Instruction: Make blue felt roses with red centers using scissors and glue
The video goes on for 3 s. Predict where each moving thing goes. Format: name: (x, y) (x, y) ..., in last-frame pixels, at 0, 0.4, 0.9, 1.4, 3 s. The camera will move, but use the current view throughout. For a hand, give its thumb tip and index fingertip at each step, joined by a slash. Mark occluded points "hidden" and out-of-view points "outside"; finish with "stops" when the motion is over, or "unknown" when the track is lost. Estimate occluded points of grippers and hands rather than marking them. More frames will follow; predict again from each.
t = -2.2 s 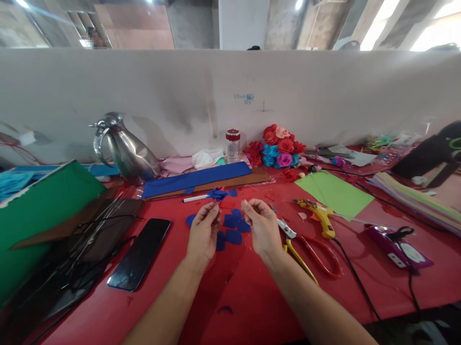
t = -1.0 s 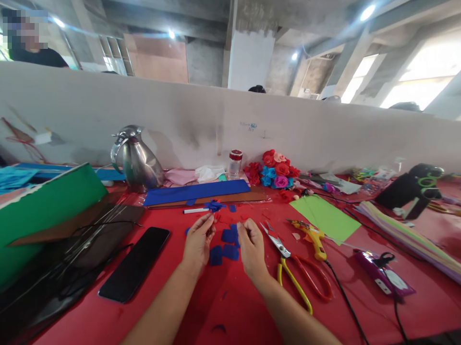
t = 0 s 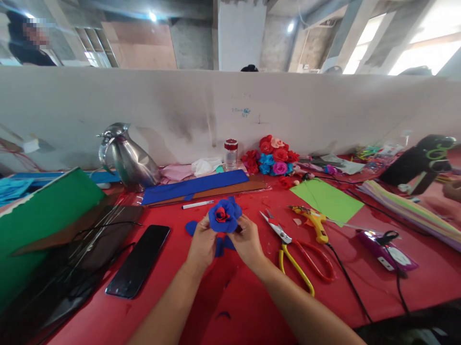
blue felt rose with red center: (225, 215) (234, 210) (237, 206) (244, 195) (248, 187)
left hand: (229, 219)/(224, 216) (213, 204)/(213, 207) (202, 169)/(202, 172) (204, 171)/(203, 173) (230, 199)/(224, 201)
right hand: (228, 227)/(225, 230) (229, 221)/(227, 226) (234, 217)/(233, 222) (235, 208)/(233, 215) (238, 205)/(233, 207)

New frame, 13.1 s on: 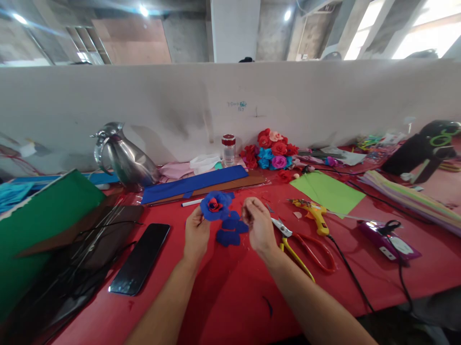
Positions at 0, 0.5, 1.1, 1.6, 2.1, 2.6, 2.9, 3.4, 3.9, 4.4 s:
blue felt rose with red center: (215, 205) (205, 192) (212, 204) (212, 195) (211, 196) (215, 196) (223, 199) (226, 204) (226, 201) (227, 199)
left hand: (218, 209)/(217, 204) (210, 205)/(205, 208) (222, 211)/(217, 207) (217, 209)/(211, 208) (215, 209)/(210, 207) (217, 209)/(213, 207) (224, 213)/(220, 209) (225, 215)/(226, 211) stops
right hand: (246, 202)/(247, 211) (264, 192)/(262, 207) (235, 207)/(240, 208) (252, 195)/(251, 212) (232, 211)/(233, 219) (231, 209)/(232, 222) (223, 213)/(224, 209) (227, 214)/(226, 214) (229, 212)/(229, 214) (228, 213)/(236, 206)

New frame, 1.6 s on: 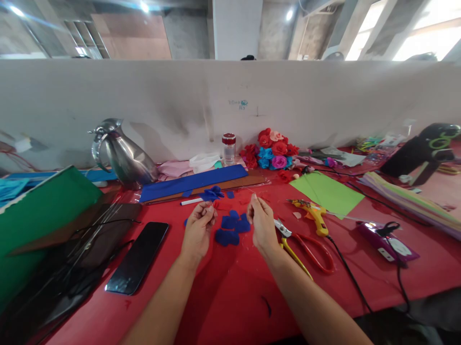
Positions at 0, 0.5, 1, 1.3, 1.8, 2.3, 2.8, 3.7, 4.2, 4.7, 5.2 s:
blue felt rose with red center: (212, 194) (211, 195) (214, 195) (223, 198) (226, 203) (225, 200) (226, 198) (227, 203) (216, 197) (212, 207) (195, 192)
left hand: (217, 208)/(211, 207) (215, 208)/(210, 206) (216, 208)/(212, 206) (224, 212)/(220, 208) (225, 214)/(226, 211) (227, 215)/(228, 212) (228, 213)/(226, 210) (226, 214)/(226, 212) (217, 208)/(212, 207) (216, 214)/(211, 208) (207, 202)/(201, 201)
right hand: (252, 195)/(251, 212) (232, 210)/(233, 218) (230, 208)/(231, 222) (222, 212)/(224, 208) (227, 213)/(226, 213) (228, 212)/(228, 213) (228, 212)/(235, 205) (229, 213)/(230, 198) (243, 204)/(239, 204) (282, 233)/(275, 242) (218, 239)/(218, 245)

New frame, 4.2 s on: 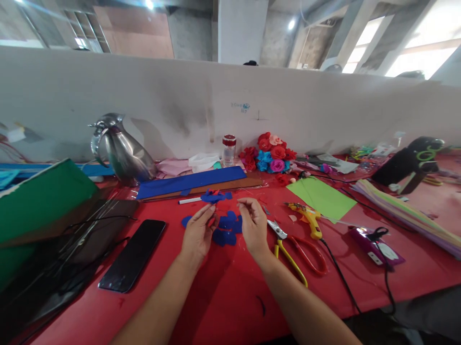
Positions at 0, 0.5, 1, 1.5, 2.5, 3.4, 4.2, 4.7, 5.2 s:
blue felt rose with red center: (215, 196) (212, 206) (196, 191) (209, 193) (219, 196) (203, 200) (208, 205) stops
yellow hot glue gun: (310, 216) (310, 216) (310, 216) (310, 216) (310, 216) (311, 216) (240, 219) stops
left hand: (216, 208)/(211, 206) (216, 213)/(211, 207) (207, 201)/(201, 201) (213, 205)/(211, 204) (217, 211)/(216, 206) (203, 213)/(201, 210) (208, 217)/(206, 213) (214, 218)/(210, 214) (212, 218)/(210, 214)
right hand: (242, 204)/(238, 204) (280, 233)/(273, 242) (216, 238)/(215, 244) (272, 273)/(271, 262) outside (309, 223)/(312, 225) (230, 228)/(229, 227) stops

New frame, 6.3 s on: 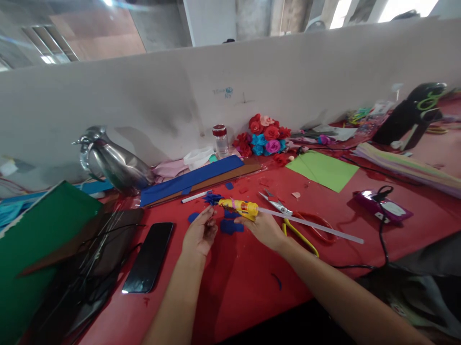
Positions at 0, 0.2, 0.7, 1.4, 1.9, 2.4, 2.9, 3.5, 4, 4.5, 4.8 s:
blue felt rose with red center: (212, 198) (213, 198) (212, 199) (213, 198) (213, 198) (214, 199) (213, 199) (213, 199) (213, 199) (197, 192) (194, 203)
yellow hot glue gun: (244, 209) (245, 208) (245, 209) (248, 207) (246, 208) (244, 211) (245, 211) (244, 210) (247, 209) (297, 175) (305, 187)
left hand: (214, 210)/(211, 209) (214, 210)/(210, 209) (212, 211)/(209, 210) (214, 211)/(211, 209) (215, 211)/(212, 207) (215, 210)/(213, 207) (215, 210)/(212, 208) (214, 210)/(211, 208) (214, 210)/(211, 208) (205, 205)/(198, 207) (205, 210)/(193, 209)
right hand: (234, 218)/(230, 216) (233, 217)/(231, 213) (232, 218)/(230, 214) (234, 218)/(231, 217) (234, 217)/(234, 218) (233, 218)/(235, 217) (234, 218)/(238, 220) (234, 217)/(235, 218) (235, 217)/(236, 218) (279, 184)/(287, 190) (291, 193)/(300, 198)

